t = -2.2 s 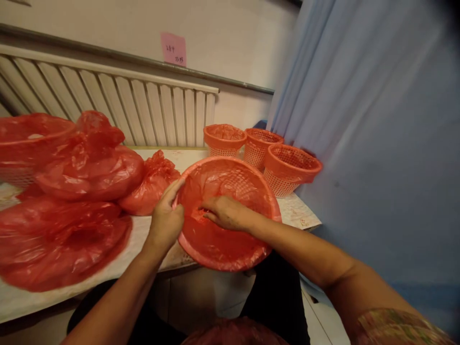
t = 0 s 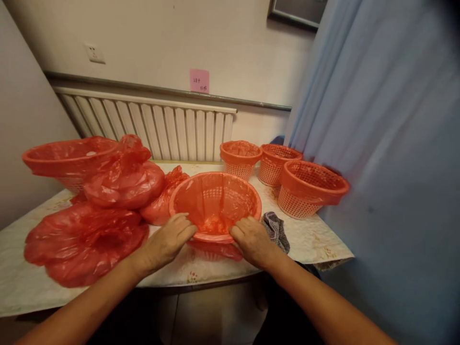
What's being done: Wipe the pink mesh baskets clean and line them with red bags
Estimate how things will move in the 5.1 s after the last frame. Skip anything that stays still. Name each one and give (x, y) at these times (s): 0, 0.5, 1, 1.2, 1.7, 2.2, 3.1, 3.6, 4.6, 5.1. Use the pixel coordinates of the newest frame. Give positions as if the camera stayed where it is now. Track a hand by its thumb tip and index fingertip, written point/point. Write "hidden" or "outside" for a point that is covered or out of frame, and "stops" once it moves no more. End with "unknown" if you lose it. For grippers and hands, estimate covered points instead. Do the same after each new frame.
pink mesh basket: (215, 217) (212, 219) (210, 221) (210, 219) (209, 220) (223, 210) (257, 181) stops
empty red plastic liner bag: (215, 207) (212, 210) (210, 211) (210, 210) (209, 209) (223, 197) (260, 171) stops
left hand: (190, 232)/(200, 234) (191, 238)/(201, 239) (190, 241)/(196, 241) (179, 236)/(190, 234) (174, 235)/(186, 232) (173, 238)/(169, 231) (183, 251)/(183, 244) stops
right hand: (227, 238)/(234, 238) (221, 243)/(228, 242) (220, 243)/(225, 244) (231, 237)/(237, 238) (229, 239)/(235, 240) (245, 215)/(248, 223) (270, 187)/(270, 191) (270, 190)/(271, 193) stops

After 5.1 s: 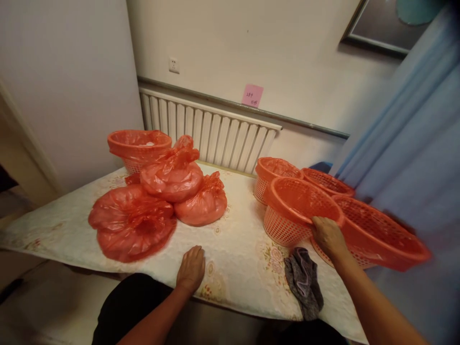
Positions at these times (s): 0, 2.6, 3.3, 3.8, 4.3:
pale pink mesh basket: (139, 150) (126, 159) (132, 124) (144, 55) (237, 213)
red plastic bag with white waste: (139, 143) (133, 149) (142, 110) (161, 26) (251, 191)
right hand: (312, 224)/(312, 225) (140, 156)/(143, 157) unknown

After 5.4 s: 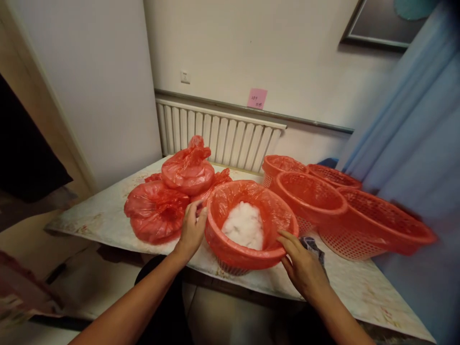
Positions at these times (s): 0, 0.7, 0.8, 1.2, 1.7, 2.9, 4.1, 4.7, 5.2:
red plastic bag with white waste: (248, 222) (251, 218) (251, 221) (249, 222) (250, 218) (255, 217) (255, 218) (257, 217) (253, 216)
left hand: (205, 209)/(205, 202) (248, 257)/(253, 250) (235, 245)/(241, 232) (212, 218)/(214, 221) (208, 209)/(212, 205) (226, 219)/(227, 209) (241, 231)/(241, 239) (239, 225)/(236, 232) unknown
right hand: (286, 253)/(276, 238) (258, 261)/(255, 245) (279, 253)/(278, 236) (292, 234)/(283, 237) (300, 224)/(299, 219) (305, 227)/(307, 222) (301, 248)/(290, 240) (309, 231)/(309, 235) unknown

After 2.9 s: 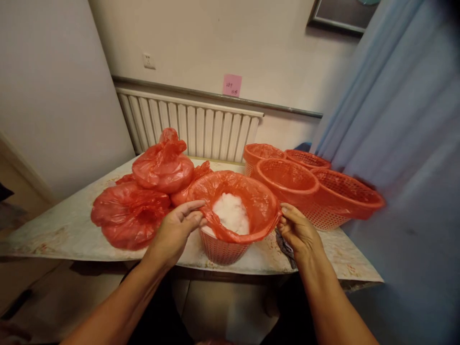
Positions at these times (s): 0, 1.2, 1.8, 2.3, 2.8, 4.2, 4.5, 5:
red plastic bag with white waste: (234, 208) (234, 209) (235, 207) (233, 206) (232, 206) (233, 205) (233, 203) (234, 199)
left hand: (203, 214)/(204, 203) (220, 224)/(220, 231) (217, 218)/(215, 226) unknown
right hand: (281, 210)/(283, 205) (278, 230)/(268, 224) (284, 214)/(284, 217) unknown

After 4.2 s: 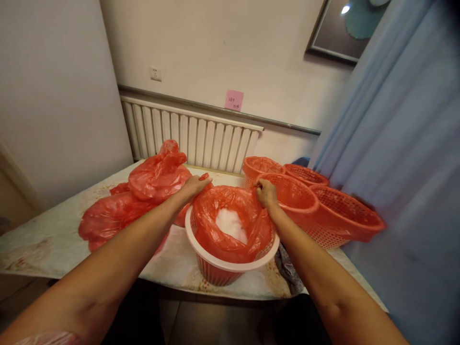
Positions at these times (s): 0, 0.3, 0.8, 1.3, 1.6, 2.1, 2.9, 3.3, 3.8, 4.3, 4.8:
red plastic bag with white waste: (231, 222) (231, 221) (233, 217) (235, 221) (239, 225) (233, 232) (232, 238) (232, 238) (230, 238) (230, 239) (229, 232)
right hand: (261, 188)/(254, 186) (266, 185)/(261, 184) (279, 188)/(276, 187) (289, 202)/(286, 194) (254, 262)/(248, 248) (243, 205)/(242, 209) (238, 229)/(236, 233) (224, 231)/(224, 226) unknown

